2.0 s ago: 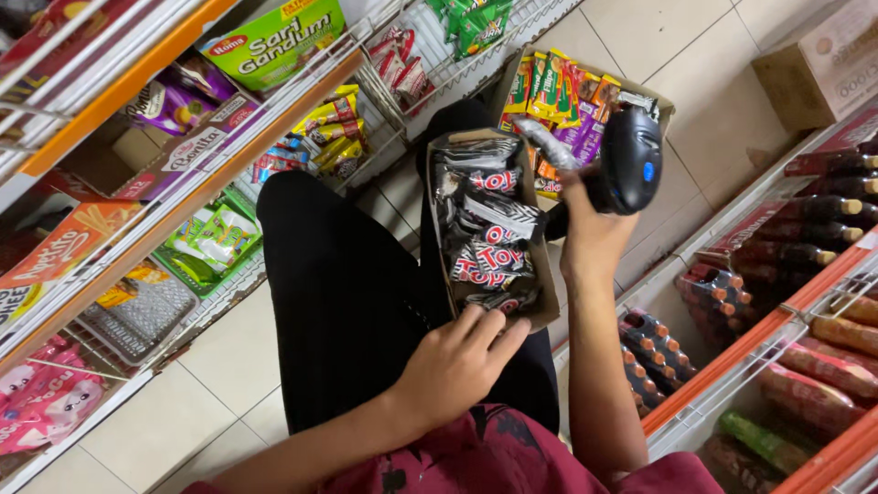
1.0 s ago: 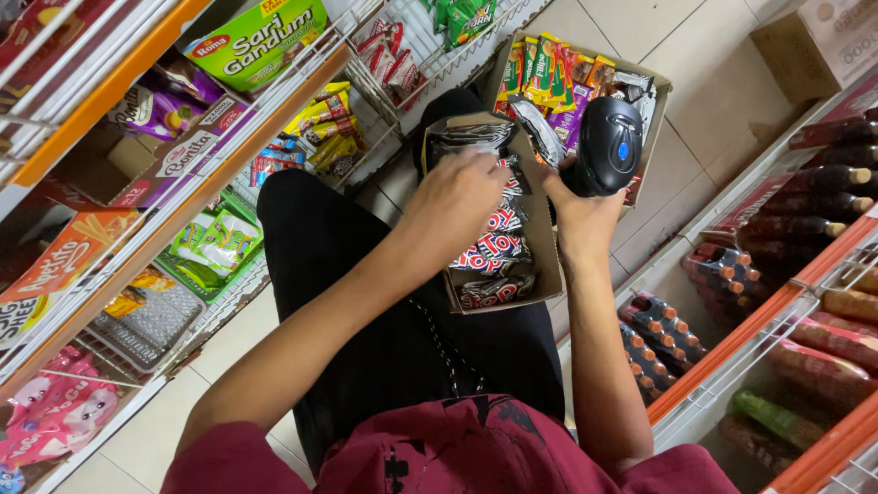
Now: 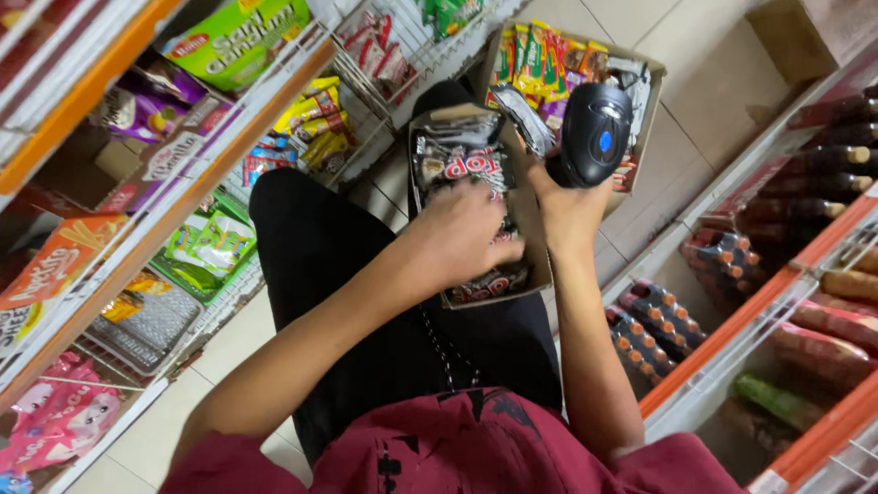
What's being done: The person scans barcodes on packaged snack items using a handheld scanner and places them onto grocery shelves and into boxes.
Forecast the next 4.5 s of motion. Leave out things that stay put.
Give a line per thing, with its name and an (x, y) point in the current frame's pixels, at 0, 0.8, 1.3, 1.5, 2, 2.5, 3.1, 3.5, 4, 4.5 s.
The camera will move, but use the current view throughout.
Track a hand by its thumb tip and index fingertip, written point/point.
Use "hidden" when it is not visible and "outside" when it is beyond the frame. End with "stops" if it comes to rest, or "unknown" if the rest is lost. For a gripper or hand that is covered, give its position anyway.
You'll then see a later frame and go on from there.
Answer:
black handheld barcode scanner: (594, 133) (593, 139) (593, 146) (595, 137) (560, 160) (487, 112) (573, 86) (528, 59) (511, 3) outside
cardboard display box of Top bars: (477, 206) (477, 206) (477, 206) (470, 207) (474, 159) (437, 127) (439, 86) (412, 29) (401, 6) outside
left hand: (513, 227)/(489, 203) (467, 264)/(477, 245) (447, 204)/(410, 151) (431, 214)/(414, 161) (422, 165)/(403, 100) (400, 145)/(376, 88) (395, 116)/(373, 73) (382, 59)/(348, 24) (369, 22)/(338, 26) (380, 4)/(337, 24)
right hand: (537, 167)/(557, 157) (529, 165)/(554, 158) (531, 173)/(555, 163) (530, 164)/(554, 153) (539, 211)/(539, 181) (495, 154)/(520, 116) (536, 125)/(568, 88) (479, 79)/(495, 66) (475, 41)/(482, 21) outside

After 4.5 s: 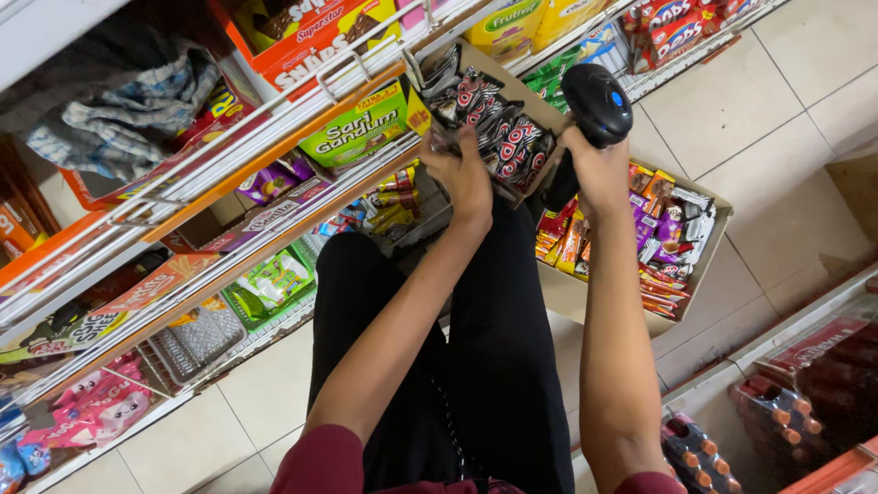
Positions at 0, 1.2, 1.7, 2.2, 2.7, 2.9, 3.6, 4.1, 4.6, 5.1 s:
black handheld barcode scanner: (594, 107) (546, 90) (583, 128) (559, 150) (466, 188) (490, 184) (662, 223) (706, 207) (647, 265) (597, 280)
cardboard display box of Top bars: (491, 121) (460, 81) (447, 69) (438, 86) stops
black and silver Top snack bar: hidden hidden hidden hidden hidden hidden hidden (678, 197) (617, 209) (541, 216)
left hand: (467, 128)/(426, 133) (447, 118)/(445, 99) (424, 104)/(424, 63) (387, 169)/(378, 139) (336, 157)/(324, 133) (333, 167)/(310, 140) (616, 179)/(625, 180) (633, 190)/(637, 191) (627, 217)/(633, 215) (538, 240)/(553, 210)
right hand: (565, 135)/(575, 111) (509, 99)/(513, 96) (548, 134)/(556, 126) (525, 164)/(530, 156) (441, 213)/(441, 201) (461, 207)/(461, 198) (642, 223)/(653, 230) (687, 208)/(697, 211) (619, 271)/(631, 262) (616, 319)/(615, 272)

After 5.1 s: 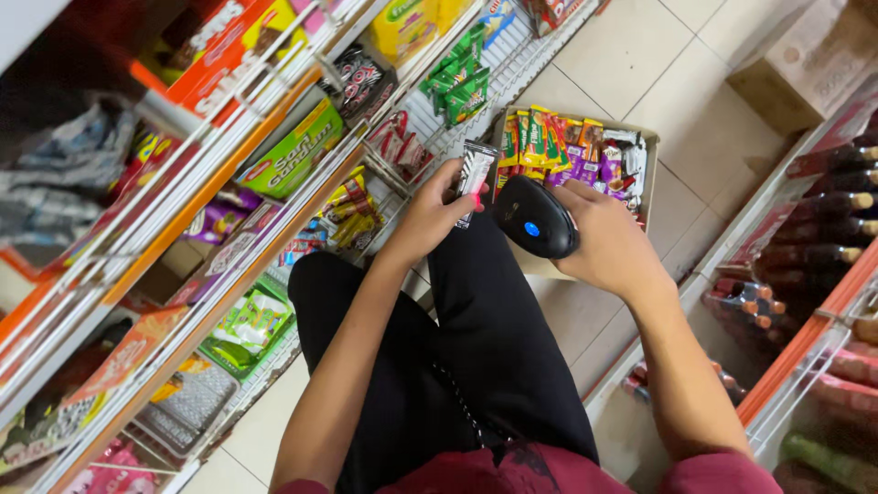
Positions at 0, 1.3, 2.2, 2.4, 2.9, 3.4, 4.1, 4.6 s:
black handheld barcode scanner: (535, 218) (486, 181) (494, 232) (485, 188) (479, 131) (507, 114) (530, 138) (543, 205)
black and silver Top snack bar: (473, 178) (441, 222) (415, 214) (436, 223) (364, 88) hidden hidden hidden
left hand: (477, 201)/(483, 170) (453, 241)/(436, 233) (435, 243)/(412, 188) (436, 230)/(453, 213) (376, 131)/(372, 102) (349, 70)/(324, 36) (366, 85)/(357, 79) (546, 169)/(547, 162)
right hand: (560, 248)/(548, 207) (463, 228)/(470, 212) (492, 271)/(501, 234) (461, 224)/(461, 205) (448, 153)/(451, 144) (477, 137)/(478, 127) (510, 157)/(510, 152) (531, 209)/(543, 210)

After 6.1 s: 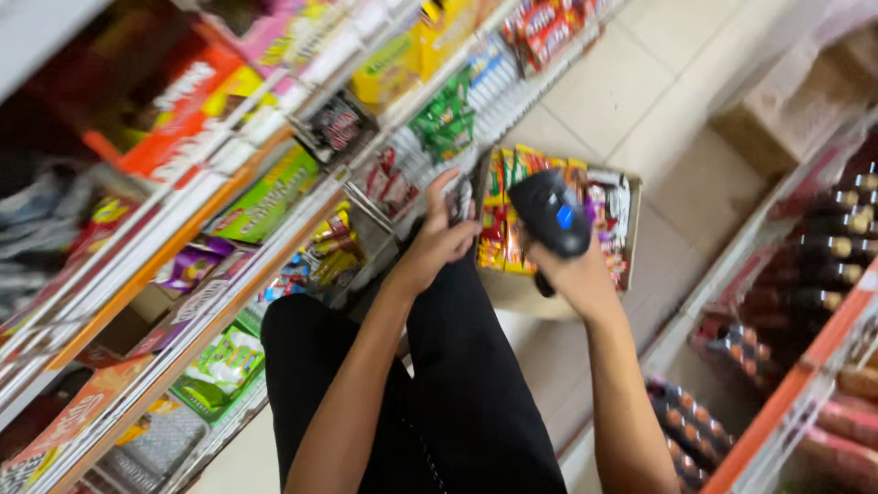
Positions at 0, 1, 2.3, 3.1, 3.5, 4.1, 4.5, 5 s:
black handheld barcode scanner: (550, 214) (407, 313) (496, 206) (504, 219) (548, 220) (595, 170) (602, 190) (561, 253)
black and silver Top snack bar: (460, 203) (368, 242) hidden hidden hidden hidden hidden hidden
black and silver Top snack bar: hidden hidden hidden hidden hidden hidden (601, 163) (545, 201)
left hand: (473, 228)/(462, 175) (354, 227)/(377, 203) (333, 109)/(324, 81) (345, 110)/(344, 104) (495, 174)/(499, 165) (546, 184)/(549, 182) (541, 192)/(542, 193) (549, 196)/(554, 192)
right hand: (531, 241)/(528, 217) (428, 345)/(417, 296) (480, 231)/(485, 215) (496, 241)/(501, 222) (528, 237)/(532, 231) (581, 179)/(590, 181) (592, 200)/(604, 192) (541, 270)/(539, 262)

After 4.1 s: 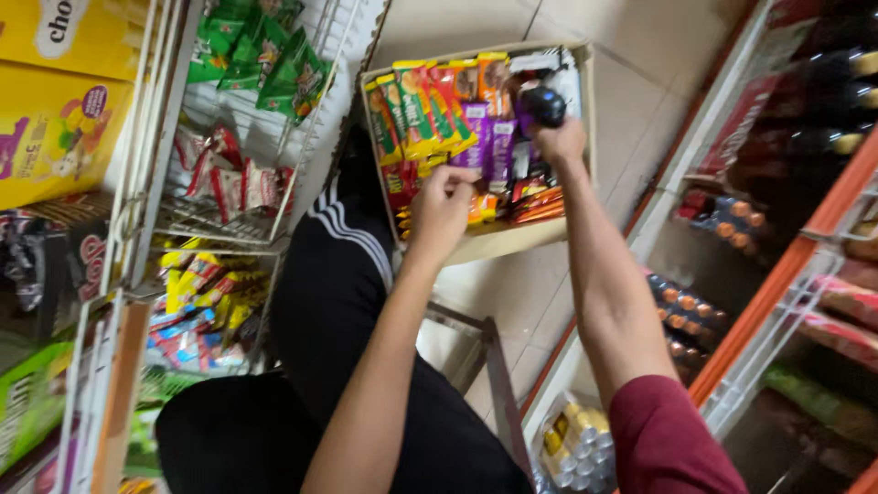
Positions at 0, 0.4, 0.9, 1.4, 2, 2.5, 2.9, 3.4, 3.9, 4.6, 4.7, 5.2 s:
black handheld barcode scanner: (542, 107) (553, 145) (487, 328) (355, 481) (294, 440) (247, 299) (292, 255) (438, 219) (512, 168) (533, 155) (536, 158) (533, 202)
black and silver Top snack bar: hidden (545, 106) (456, 238) (274, 379) (295, 444) hidden hidden hidden hidden hidden hidden hidden
black and silver Top snack bar: hidden hidden hidden hidden hidden hidden hidden hidden hidden hidden (505, 180) (497, 215)
left hand: (465, 182)/(470, 176) (466, 185)/(469, 183) (458, 237)/(468, 218) (208, 351)/(282, 327) (324, 456)/(343, 418) (112, 270)/(97, 239) (113, 169)/(56, 135) (390, 163)/(412, 170) (407, 173)/(419, 171) (425, 178)/(434, 180) (430, 177)/(441, 180) (476, 207)/(461, 192)
right hand: (525, 126)/(539, 121) (542, 162)/(557, 146) (466, 355)/(462, 341) outside/(359, 457) (292, 482)/(285, 462) (227, 339)/(205, 312) (274, 293)/(270, 268) (424, 249)/(425, 231) (496, 187)/(512, 173) (511, 164)/(531, 156) (513, 168)/(526, 162) (506, 215)/(516, 193)

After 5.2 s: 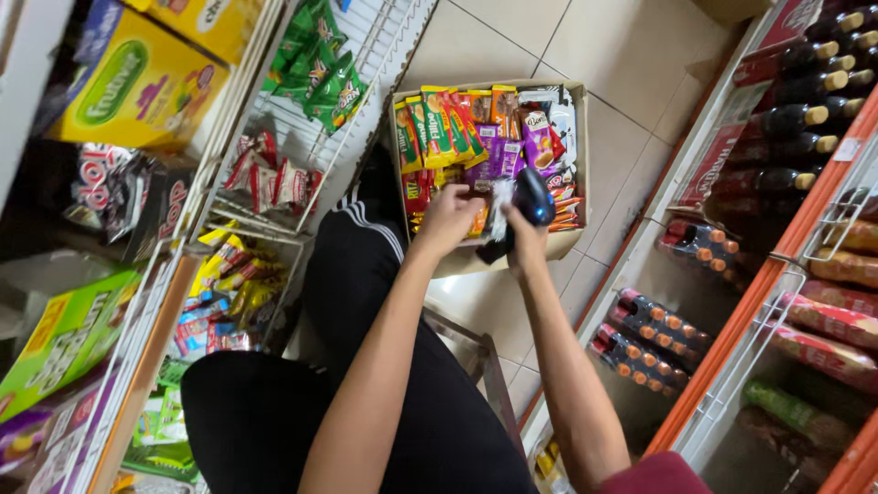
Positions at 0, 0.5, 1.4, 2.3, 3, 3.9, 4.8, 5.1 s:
black handheld barcode scanner: (531, 200) (490, 257) (366, 365) (320, 334) (318, 399) (372, 302) (454, 262) (488, 232)
black and silver Top snack bar: (498, 210) (426, 262) (314, 305) (293, 378) (268, 337) hidden hidden hidden
left hand: (481, 199)/(468, 187) (425, 256)/(439, 228) (313, 309)/(312, 268) (301, 381)/(308, 336) (286, 351)/(261, 290) (165, 115)/(138, 82) (138, 146)/(139, 130) (194, 194)/(188, 170)
right hand: (506, 210)/(516, 192) (466, 286)/(465, 264) (390, 393)/(385, 356) (308, 385)/(317, 369) (337, 429)/(328, 391) (375, 338)/(363, 289) (455, 290)/(458, 259) (479, 258)/(488, 237)

